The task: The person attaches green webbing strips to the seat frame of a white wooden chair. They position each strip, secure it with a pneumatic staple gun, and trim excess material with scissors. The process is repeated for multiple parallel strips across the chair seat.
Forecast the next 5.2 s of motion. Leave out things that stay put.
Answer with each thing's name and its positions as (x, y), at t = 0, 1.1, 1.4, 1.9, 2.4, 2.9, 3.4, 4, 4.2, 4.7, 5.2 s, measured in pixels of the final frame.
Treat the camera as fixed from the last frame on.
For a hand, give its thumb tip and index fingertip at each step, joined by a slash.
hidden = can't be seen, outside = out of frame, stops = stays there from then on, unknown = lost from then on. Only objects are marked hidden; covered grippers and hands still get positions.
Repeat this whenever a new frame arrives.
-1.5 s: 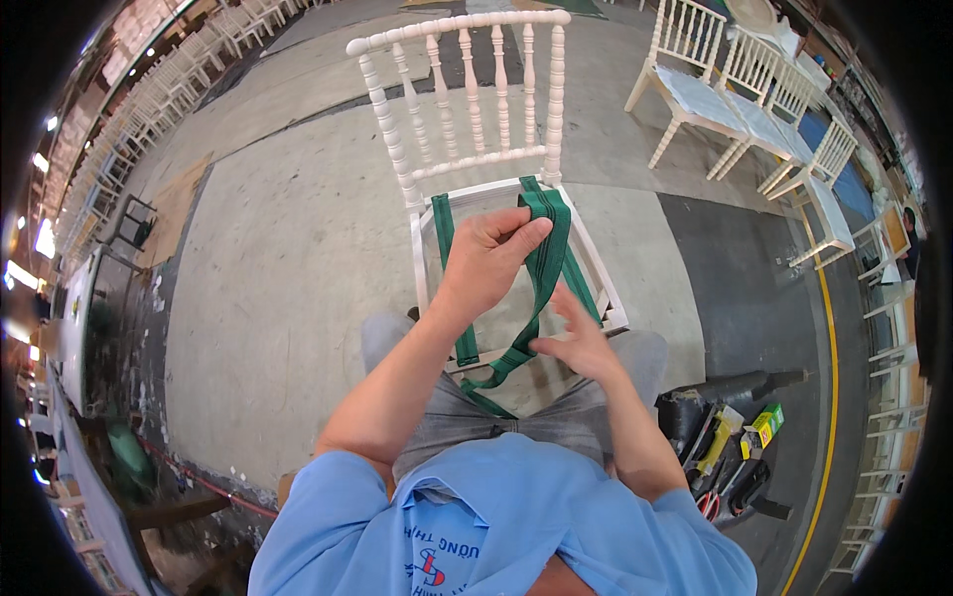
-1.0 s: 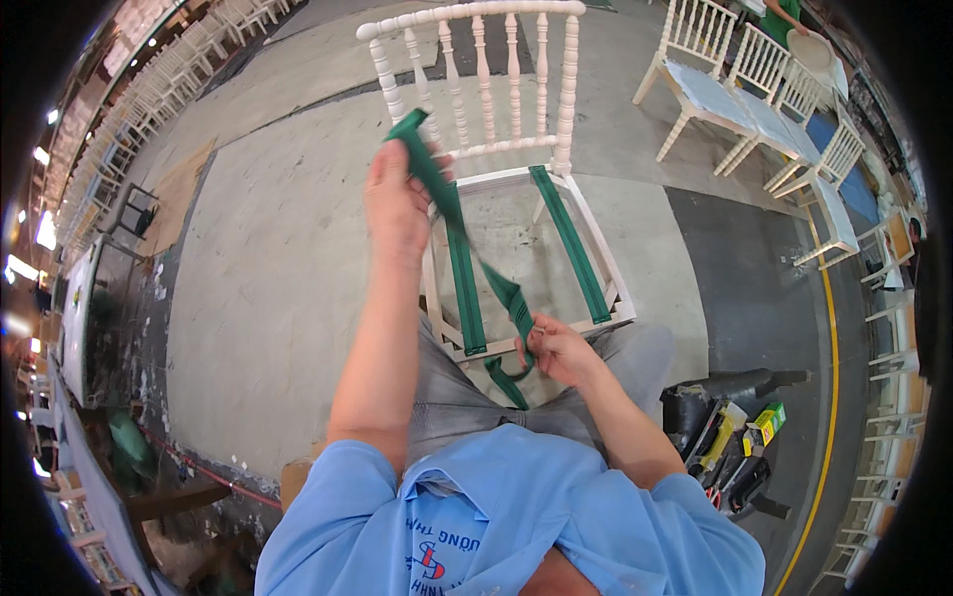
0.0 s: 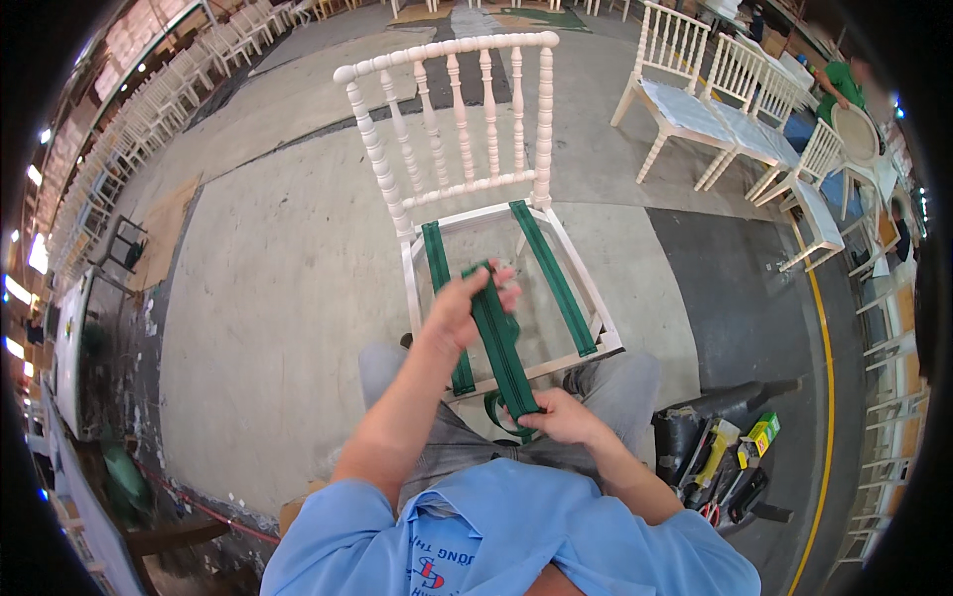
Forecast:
green webbing strip: (502, 346) (527, 345) (528, 350) (523, 335) (508, 303) (511, 297) stops
yellow pneumatic staple gun: (715, 450) (715, 450) (715, 450) (715, 450) hidden hidden hidden (730, 448) (730, 447) (721, 391) (513, 211)
left hand: (485, 267)/(500, 265) (515, 343)/(518, 342) (517, 338)/(522, 337) (520, 325)/(516, 316) (487, 254)/(481, 245) (488, 250)/(479, 227) (490, 246)/(482, 222) unknown
right hand: (521, 422)/(511, 416) (539, 339)/(539, 328) (542, 341)/(539, 330) (540, 318)/(537, 310) (500, 238)/(500, 237) (486, 217)/(491, 219) (526, 224)/(525, 222) (720, 479)/(727, 475) (714, 475)/(718, 468) (722, 413)/(733, 404) (512, 212)/(519, 220)

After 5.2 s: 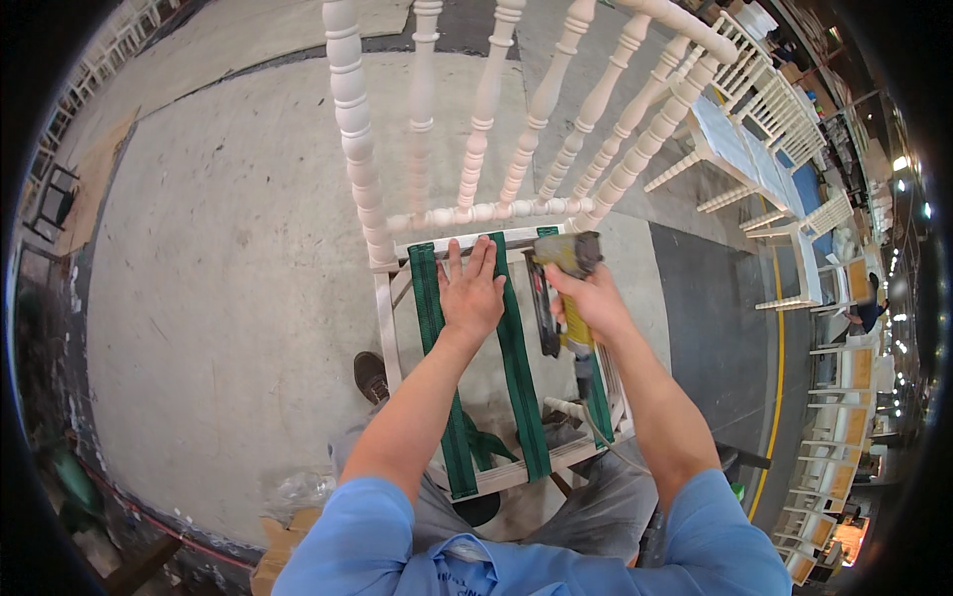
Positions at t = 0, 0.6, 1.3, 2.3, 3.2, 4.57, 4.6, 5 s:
green webbing strip: (518, 365) (518, 369) (519, 369) (517, 368) (510, 364) (509, 356) (502, 358) (491, 328)
yellow pneumatic staple gun: (569, 286) (530, 266) (526, 267) (524, 267) (742, 520) (690, 523) stops
left hand: (500, 279)/(489, 241) (499, 280)/(490, 241) (491, 280)/(486, 282) (491, 281)/(484, 282) (516, 390)/(526, 392) (521, 469)/(508, 468) (519, 466)/(504, 460) (524, 441)/(489, 427)
right hand: (549, 265)/(550, 271) (507, 245)/(514, 258) (503, 245)/(509, 263) (503, 247)/(510, 261) (735, 503)/(731, 504) (510, 447)/(505, 448) (508, 450)/(505, 452) (503, 433)/(503, 422)

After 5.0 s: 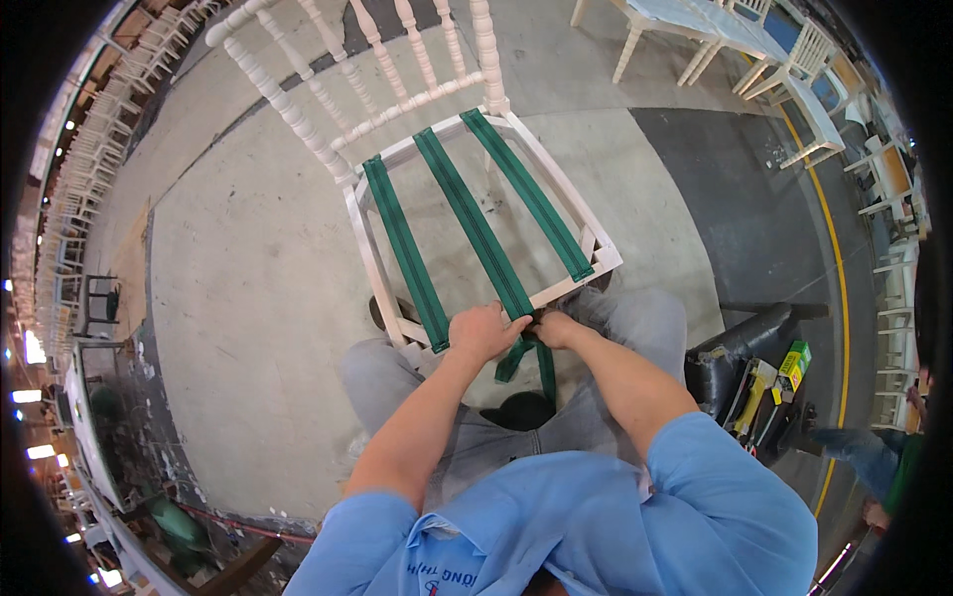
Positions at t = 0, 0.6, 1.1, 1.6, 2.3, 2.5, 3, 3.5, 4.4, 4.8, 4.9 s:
green webbing strip: (475, 226) (477, 225) (478, 228) (474, 247) (448, 277) (476, 258) (502, 234) (509, 231) (480, 215) (480, 216) (493, 213)
yellow pneumatic staple gun: (755, 390) (755, 390) (755, 390) (755, 390) (755, 390) hidden hidden hidden (765, 398) (696, 348) (630, 333)
left hand: (530, 319)/(498, 317) (530, 317)/(498, 318) (531, 324)/(499, 321) (534, 334)/(505, 327) (504, 328)/(508, 318) (510, 343)/(505, 348) (539, 339)/(533, 346) (537, 320)/(534, 320) (532, 295)/(525, 311) (533, 293)/(526, 309) (542, 291)/(535, 308)
right hand: (525, 328)/(527, 320) (533, 306)/(516, 333) (528, 276)/(512, 282) (513, 315)/(515, 331) (503, 308)/(500, 315) (492, 285)/(488, 293) (479, 245)/(473, 253) (510, 293)/(503, 307) (755, 398)/(764, 391) (683, 331)/(687, 319) (614, 321)/(621, 313)

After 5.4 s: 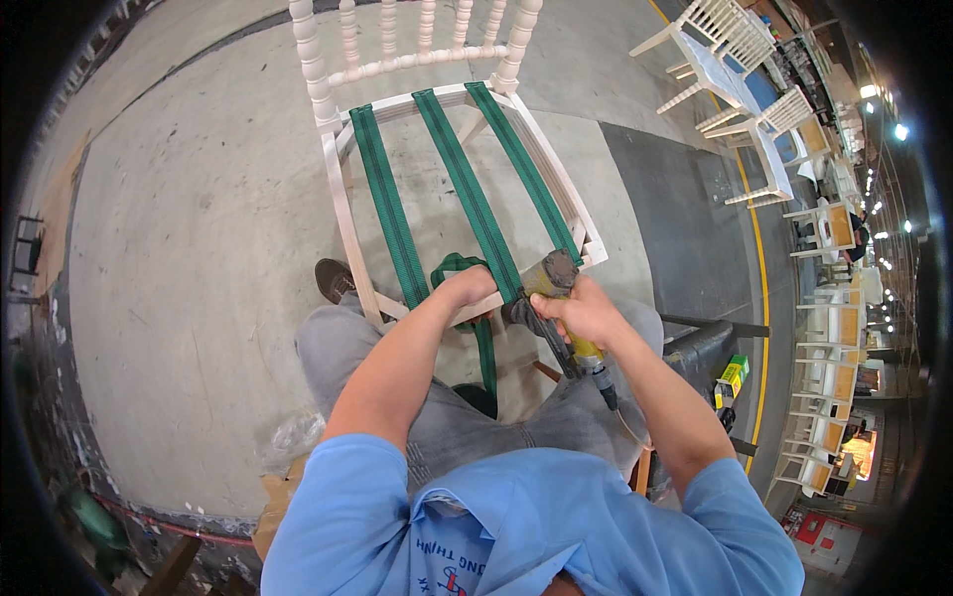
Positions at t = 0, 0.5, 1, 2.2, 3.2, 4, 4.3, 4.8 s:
yellow pneumatic staple gun: (561, 302) (553, 308) (638, 308) (609, 316) (563, 297) (551, 306) (598, 311) (726, 398)
left hand: (511, 282)/(499, 302) (503, 290)/(496, 306) (474, 272)/(458, 274) (487, 259)/(494, 259) (489, 247)/(503, 252) (489, 247)/(502, 252) (494, 251)/(501, 256) (491, 287)/(480, 270)
right hand: (530, 300)/(538, 298) (519, 306)/(527, 308) (630, 285)/(619, 293) (608, 281)/(593, 298) (534, 285)/(541, 292) (518, 300)/(529, 304) (581, 297)/(583, 299) (734, 367)/(723, 371)

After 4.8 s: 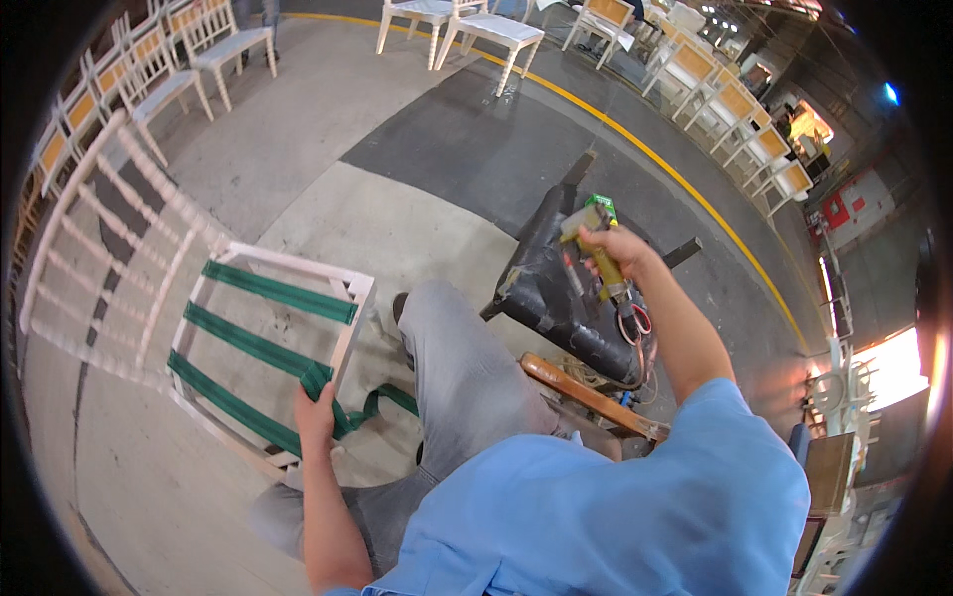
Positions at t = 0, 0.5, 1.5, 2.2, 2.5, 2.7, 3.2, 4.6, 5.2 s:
green webbing strip: hidden hidden hidden hidden (304, 419) (331, 410) (354, 396) (244, 377) (331, 431)
yellow pneumatic staple gun: (594, 253) (569, 267) stops
red-handled scissors: (633, 316) (633, 316) (427, 315) (346, 371) (383, 287) (540, 261) (618, 315) stops
left hand: (325, 383)/(314, 377) (324, 375)/(316, 372) (289, 384)/(300, 386) (290, 392)/(298, 393) (282, 405)/(280, 404) (330, 415)/(326, 408) (358, 388)/(347, 391) (187, 394)/(190, 381) (343, 445)/(338, 436)
right hand: (567, 225)/(568, 237) (611, 292)/(614, 293) (435, 331)/(414, 299) (362, 369)/(342, 365) (385, 309)/(384, 278) (522, 275)/(545, 256) (614, 327)/(620, 306) (316, 431)/(301, 410) (324, 423)/(321, 423)

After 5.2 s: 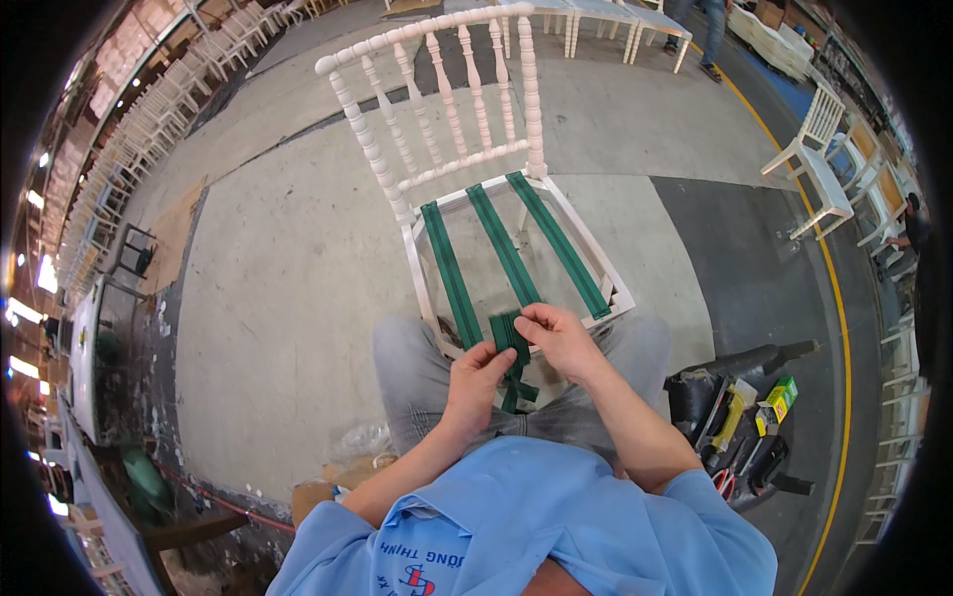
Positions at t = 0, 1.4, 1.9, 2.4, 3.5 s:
green webbing strip: (509, 337) (492, 371) (510, 289) (490, 272) (481, 298)
left hand: (506, 353)/(508, 344) (484, 359)/(478, 349) (494, 274)/(491, 272) (468, 232)/(455, 210) (461, 226)/(453, 201)
right hand: (514, 328)/(509, 326) (500, 346)/(498, 339) (480, 228)/(481, 227) (464, 204)/(465, 201) (750, 463)/(755, 465)

